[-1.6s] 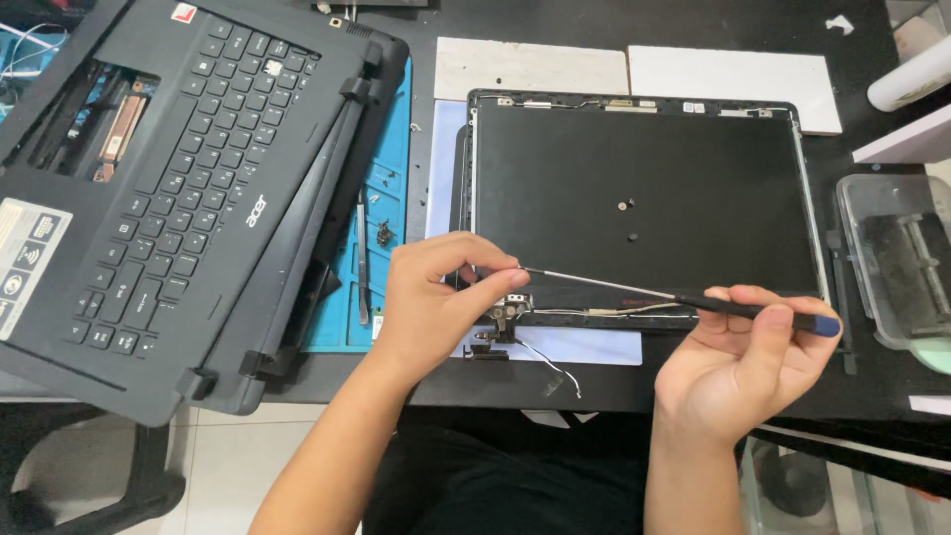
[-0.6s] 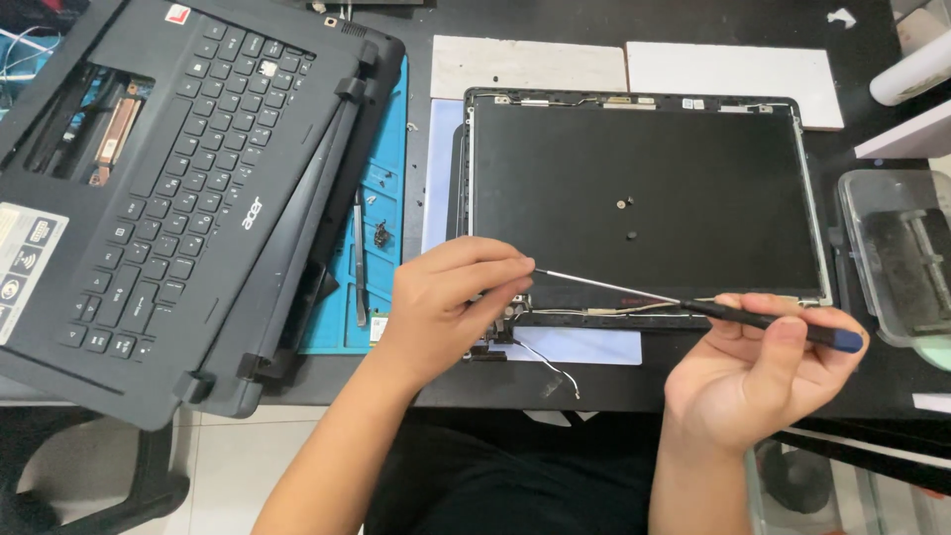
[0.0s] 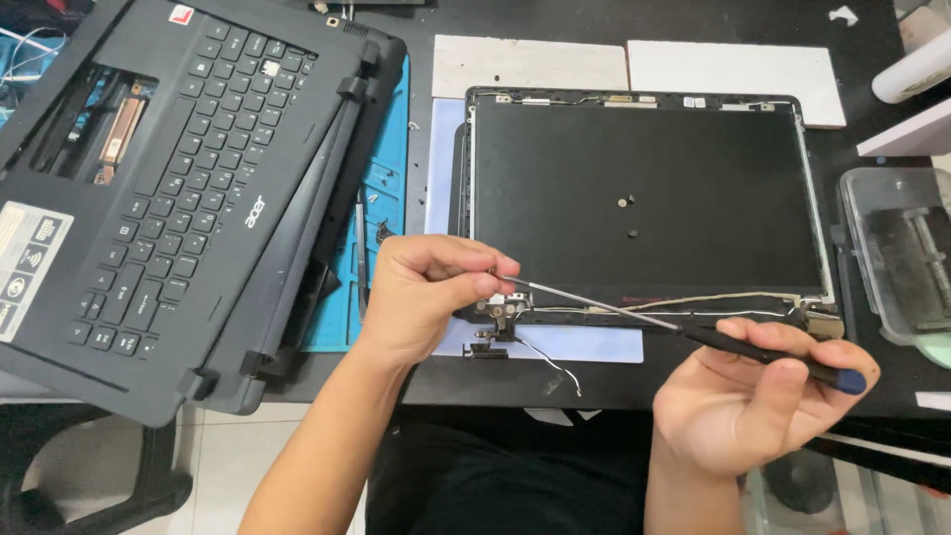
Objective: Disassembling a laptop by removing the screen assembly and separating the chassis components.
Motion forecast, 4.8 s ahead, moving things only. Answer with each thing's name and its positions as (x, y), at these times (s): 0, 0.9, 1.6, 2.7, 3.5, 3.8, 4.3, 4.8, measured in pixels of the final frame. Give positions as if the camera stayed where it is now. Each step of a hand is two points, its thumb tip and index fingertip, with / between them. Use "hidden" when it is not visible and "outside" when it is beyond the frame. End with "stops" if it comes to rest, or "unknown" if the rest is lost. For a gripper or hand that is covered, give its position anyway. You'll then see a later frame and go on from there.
black screwdriver with blue cap: (689, 333) (673, 338) (658, 331) (662, 323) (674, 319) stops
small metal screw: (495, 275) (490, 269) (484, 267) (486, 254) (498, 261) stops
left hand: (489, 284)/(486, 267) (488, 283)/(484, 268) (499, 294)/(504, 260) (483, 262)/(493, 248) (491, 267)/(506, 249) (490, 266)/(502, 253) (487, 259)/(501, 249) (490, 263)/(509, 251)
right hand: (795, 365)/(804, 360) (777, 378)/(805, 376) (755, 370)/(786, 364) (754, 364)/(789, 357) (770, 353)/(792, 351) (771, 353)/(796, 348) (768, 354)/(798, 350) (764, 357)/(792, 355)

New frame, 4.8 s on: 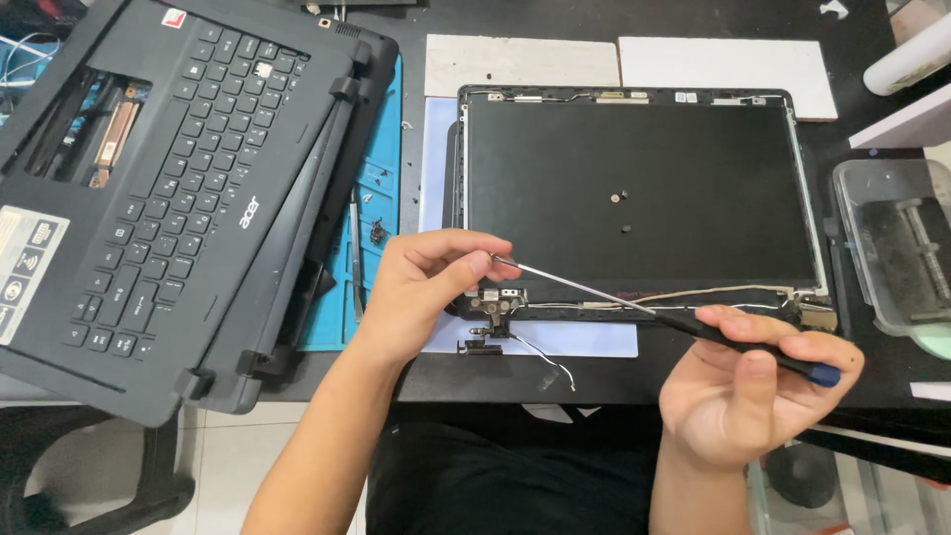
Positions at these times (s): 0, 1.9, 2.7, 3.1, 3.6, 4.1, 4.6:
black screwdriver with blue cap: (667, 317) outside outside outside outside outside outside
small metal screw: (493, 257) (878, 293) (849, 302) (851, 300) (870, 295) (868, 295) (859, 298)
left hand: (485, 260)/(504, 248) (813, 382)/(832, 329) (803, 404)/(816, 324) (804, 404)/(822, 322) (801, 399)/(819, 321) stops
right hand: (761, 349)/(789, 347) outside outside outside outside outside outside

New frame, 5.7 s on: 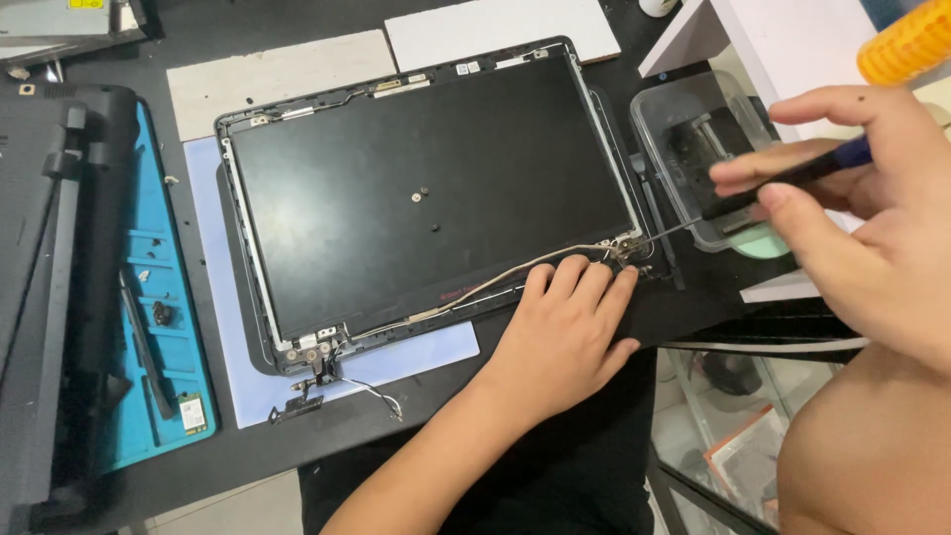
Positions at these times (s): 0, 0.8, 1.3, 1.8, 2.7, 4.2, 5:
black screwdriver with blue cap: (719, 210) (727, 215) (712, 209) (585, 213) (900, 310) (775, 325) (767, 327)
black flat-head screw: (434, 227) (434, 227) (434, 227) (434, 227) (678, 275) (583, 256) (580, 255)
left hand: (633, 349)/(629, 270) (635, 350)/(630, 271) (632, 346)/(627, 270) (638, 341)/(636, 268) (646, 321)/(635, 260) (572, 259)/(592, 236) (573, 263)/(615, 243)
right hand: (766, 186)/(791, 119) (796, 177)/(809, 114) (750, 180)/(797, 107) (646, 202)/(705, 170) (926, 341)/(929, 336) (876, 362)/(828, 345) (871, 372)/(837, 340)

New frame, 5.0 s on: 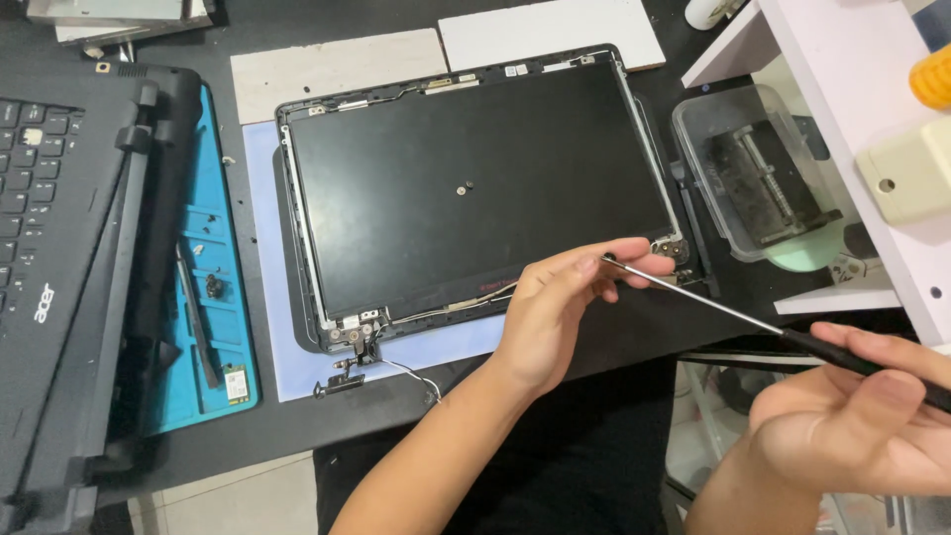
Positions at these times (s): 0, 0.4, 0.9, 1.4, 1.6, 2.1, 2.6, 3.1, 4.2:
black screwdriver with blue cap: (795, 337) (817, 338) (823, 340) (852, 339) (850, 339) (846, 345) (868, 344) (863, 342) (860, 349)
black flat-head screw: (608, 257) (617, 254) (625, 258) (645, 273) (643, 279) (645, 285) (659, 280) (650, 285) (655, 291)
left hand: (603, 262)/(646, 245) (615, 263)/(642, 245) (621, 267)/(643, 244) (642, 288)/(656, 261) (648, 293)/(664, 264) (652, 300)/(659, 277) (656, 308)/(659, 268) (653, 300)/(657, 278) (655, 304)/(653, 282)
right hand: (902, 385)/(866, 354) (925, 390)/(883, 366) (932, 388)/(880, 371) outside/(908, 364) outside/(908, 362) (949, 386)/(908, 368) outside/(913, 368) outside/(904, 366) outside/(907, 371)

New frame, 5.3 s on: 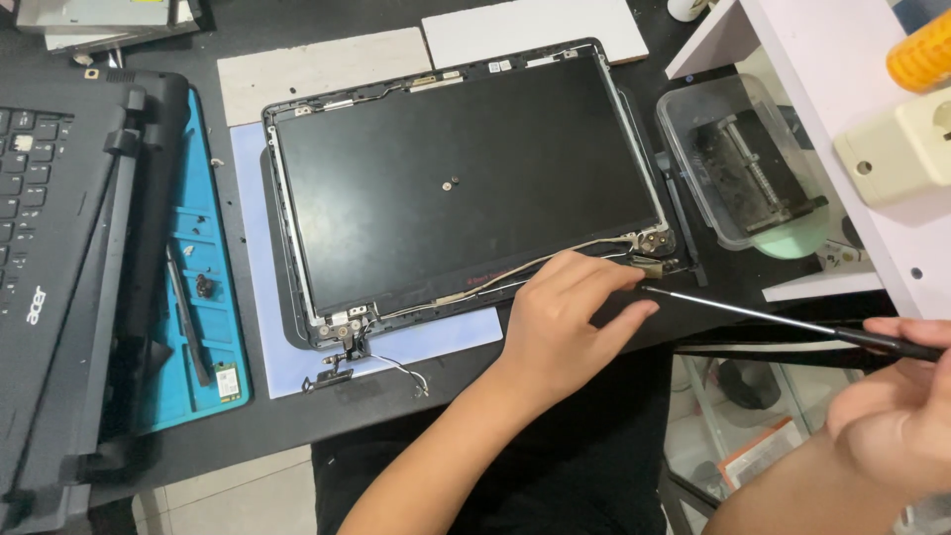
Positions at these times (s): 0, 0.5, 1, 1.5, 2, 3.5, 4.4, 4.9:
black screwdriver with blue cap: (848, 334) (827, 205) (767, 191) (763, 192) (757, 189) (753, 188) (648, 180) (596, 175)
black flat-head screw: (643, 287) (678, 224) (660, 232) (658, 228) (655, 231) (664, 226) hidden hidden
silver flat-head screw: (446, 186) (446, 186) (446, 186) (446, 186) (446, 186) (446, 186) (446, 186) (468, 189)
left hand: (647, 304)/(634, 279) (651, 323)/(658, 262) (658, 328)/(647, 273) (661, 330)/(646, 272) (659, 330)/(645, 272) (658, 334)/(644, 274) stops
right hand: outside/(909, 354) (906, 199)/(895, 201) (808, 158)/(897, 87) (839, 158)/(905, 70) (861, 136)/(894, 85) (817, 148)/(865, 97) (744, 180)/(775, 165) (671, 166)/(714, 155)

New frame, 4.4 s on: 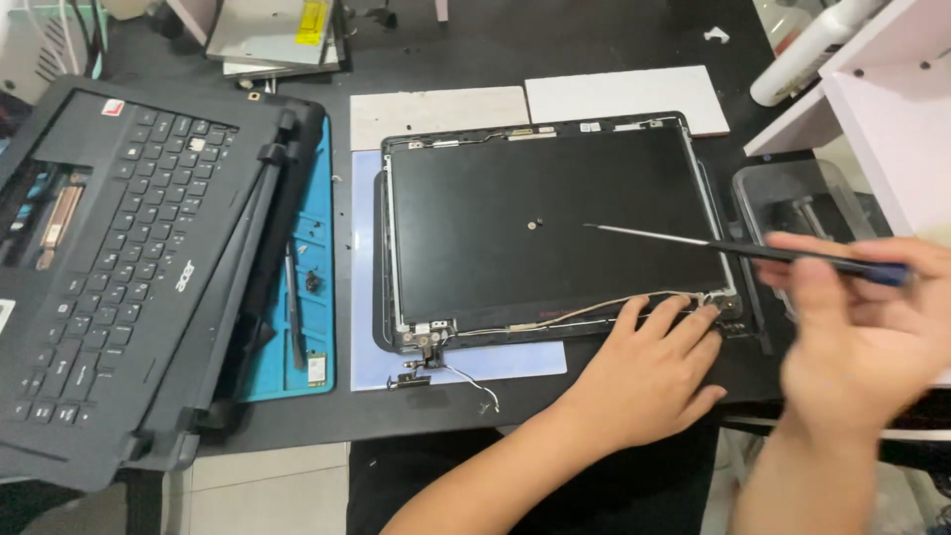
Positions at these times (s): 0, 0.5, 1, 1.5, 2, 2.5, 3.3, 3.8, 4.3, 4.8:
black screwdriver with blue cap: (724, 245) (674, 235) (820, 302) (823, 302) (815, 299) (807, 306) (829, 318) (809, 309) (872, 296) (869, 277)
silver flat-head screw: (532, 226) (551, 233) (639, 273) (647, 267) (641, 262) (640, 272) (649, 285) (653, 294) (716, 284) (741, 291)
small dark screw: (539, 221) (554, 230) hidden hidden hidden hidden (578, 263) stops
left hand: (717, 395)/(708, 338) (717, 396)/(715, 337) (658, 299)/(623, 247) (628, 271)/(625, 256) (615, 271)/(608, 239) (645, 279)/(641, 259) (646, 292)/(654, 269) (648, 297)/(652, 278) (661, 314)/(649, 235) (671, 339)/(660, 310)
right hand: (822, 257)/(854, 247) (750, 235)/(794, 231) (943, 337)/outside (941, 332)/outside (933, 331)/outside (926, 342)/outside outside (943, 339)/outside outside outside

